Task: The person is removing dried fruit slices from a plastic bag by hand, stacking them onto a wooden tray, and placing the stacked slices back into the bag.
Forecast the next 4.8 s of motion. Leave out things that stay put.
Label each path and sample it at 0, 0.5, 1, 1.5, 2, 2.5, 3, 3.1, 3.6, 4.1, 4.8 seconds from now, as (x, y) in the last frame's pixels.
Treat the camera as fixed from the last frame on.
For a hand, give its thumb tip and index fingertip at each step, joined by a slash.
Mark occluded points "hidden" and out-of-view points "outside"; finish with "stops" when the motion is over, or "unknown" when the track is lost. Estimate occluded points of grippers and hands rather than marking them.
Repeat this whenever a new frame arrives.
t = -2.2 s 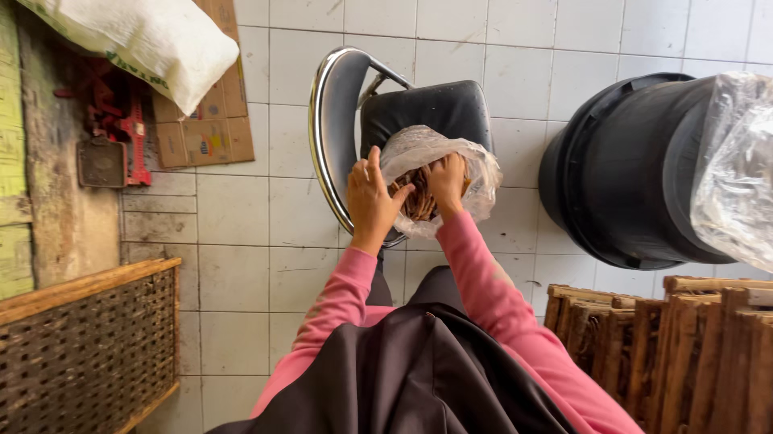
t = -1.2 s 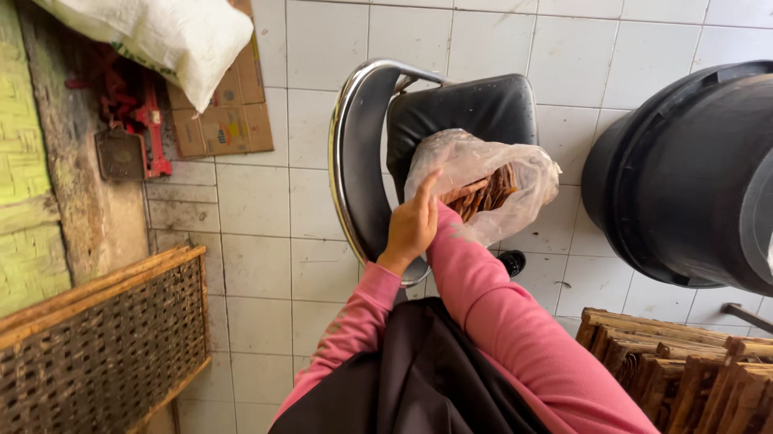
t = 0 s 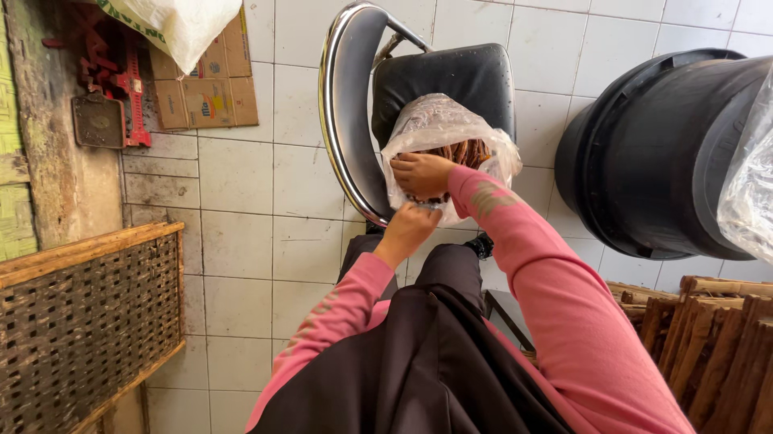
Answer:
translucent plastic bag of dried fruit: (449, 157) (462, 145) (458, 138) (478, 55) (504, 60) hidden hidden hidden hidden hidden hidden
left hand: (429, 218)/(433, 213) (455, 207)/(480, 189) (440, 206)/(465, 183) (461, 65)/(463, 43) outside outside outside outside outside outside outside
right hand: (410, 190)/(401, 176) (426, 182)/(416, 163) (419, 179)/(403, 160) (475, 60)/(479, 47) outside outside outside outside outside outside outside

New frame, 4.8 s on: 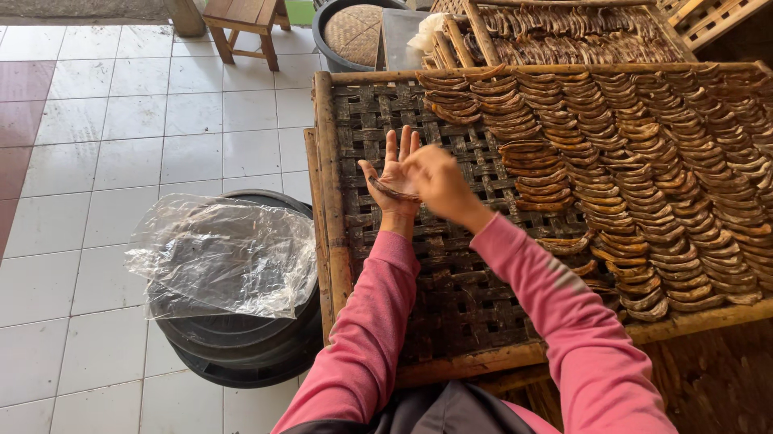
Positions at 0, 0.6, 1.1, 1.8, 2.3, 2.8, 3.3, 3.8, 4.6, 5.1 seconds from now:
right hand: (413, 166)/(410, 163) (457, 131)/(459, 121) (424, 143)/(416, 134) (407, 188)/(398, 173) (410, 193)/(400, 180) (440, 131)/(434, 122) (451, 125)/(446, 113) (453, 124)/(450, 115) (401, 185)/(402, 175) (449, 111)/(444, 101)

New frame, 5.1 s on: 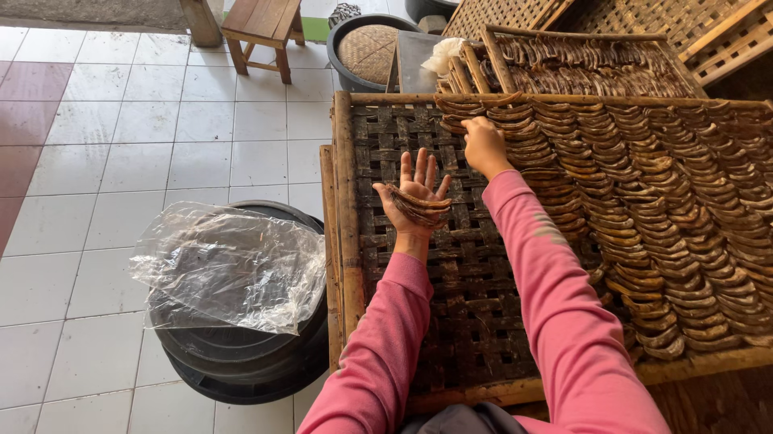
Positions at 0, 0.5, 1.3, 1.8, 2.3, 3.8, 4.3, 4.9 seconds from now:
right hand: (466, 135)/(462, 126) (454, 137)/(458, 133) (442, 144)/(441, 142) (464, 129)/(460, 125) (425, 177)/(424, 176) (466, 125)/(461, 105) (430, 146)/(421, 141) (445, 121)/(441, 107)

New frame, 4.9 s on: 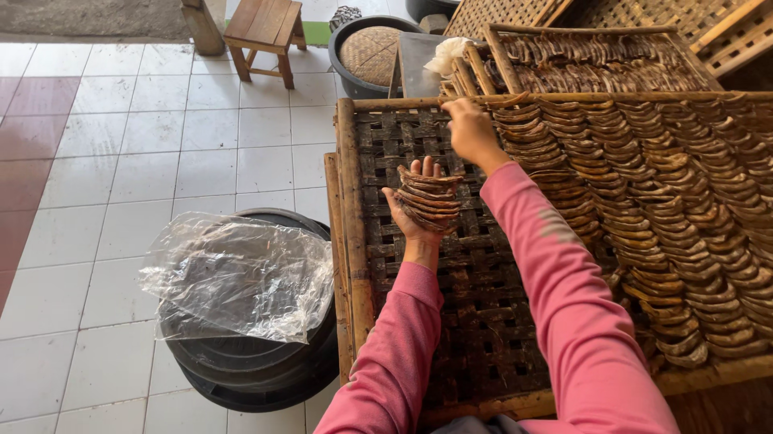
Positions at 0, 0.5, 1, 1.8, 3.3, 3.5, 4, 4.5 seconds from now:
stack of dried fruit slices: (429, 199) (430, 198) (426, 200) (462, 272) outside outside outside outside
left hand: (383, 190)/(415, 160) (386, 190)/(415, 160) (382, 190)/(413, 161) (396, 253)/(446, 213) outside outside outside outside
right hand: (449, 125)/(446, 110) (471, 116)/(467, 103) (444, 131)/(437, 127) (493, 255)/(482, 240) outside outside outside outside

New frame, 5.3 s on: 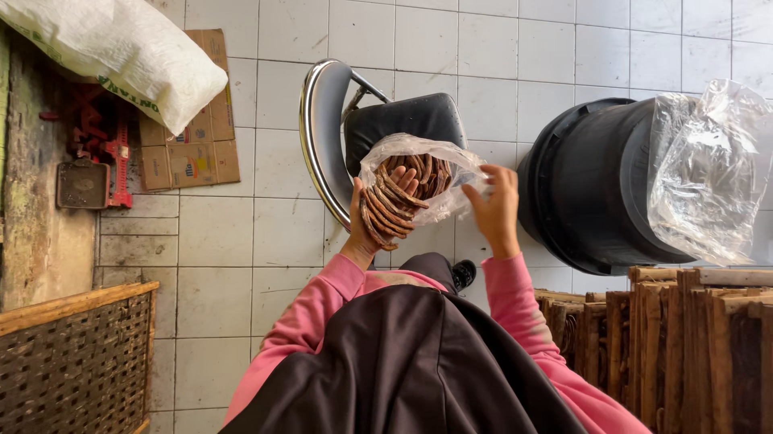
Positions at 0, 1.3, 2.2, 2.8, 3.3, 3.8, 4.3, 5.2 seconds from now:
stack of dried fruit slices: (389, 207) (378, 192) (395, 200) (384, 207) (384, 213) (392, 211) (391, 206) (378, 212)
left hand: (356, 176)/(403, 168) (338, 159)/(383, 147) (365, 165)/(409, 161) (348, 174)/(396, 164) (349, 180)/(395, 170) (358, 177)/(406, 171) (361, 175)/(405, 170) (345, 180)/(391, 169)
right hand: (461, 190)/(475, 173) (424, 175)/(428, 151) (414, 184)/(412, 169) (431, 180)/(427, 173) (437, 170)/(433, 160) (440, 175)/(437, 165) (400, 204)/(397, 186) (433, 167)/(429, 162)

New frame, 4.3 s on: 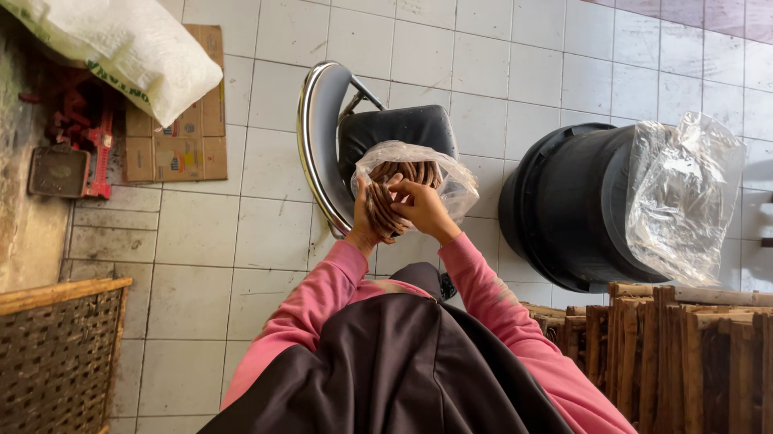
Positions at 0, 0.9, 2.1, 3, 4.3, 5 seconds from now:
stack of dried fruit slices: (384, 210) (371, 215) (372, 208) (391, 205) (355, 193) (376, 184)
left hand: (357, 177)/(400, 175) (341, 180)/(386, 173) (344, 169)/(389, 164) (369, 170)/(414, 172) (345, 141)/(391, 157) (367, 143)/(409, 165)
right hand: (394, 208)/(392, 190) (426, 175)/(423, 170) (427, 201)/(421, 198) (398, 215)/(404, 195) (412, 207)/(410, 201) (384, 173)/(390, 153)

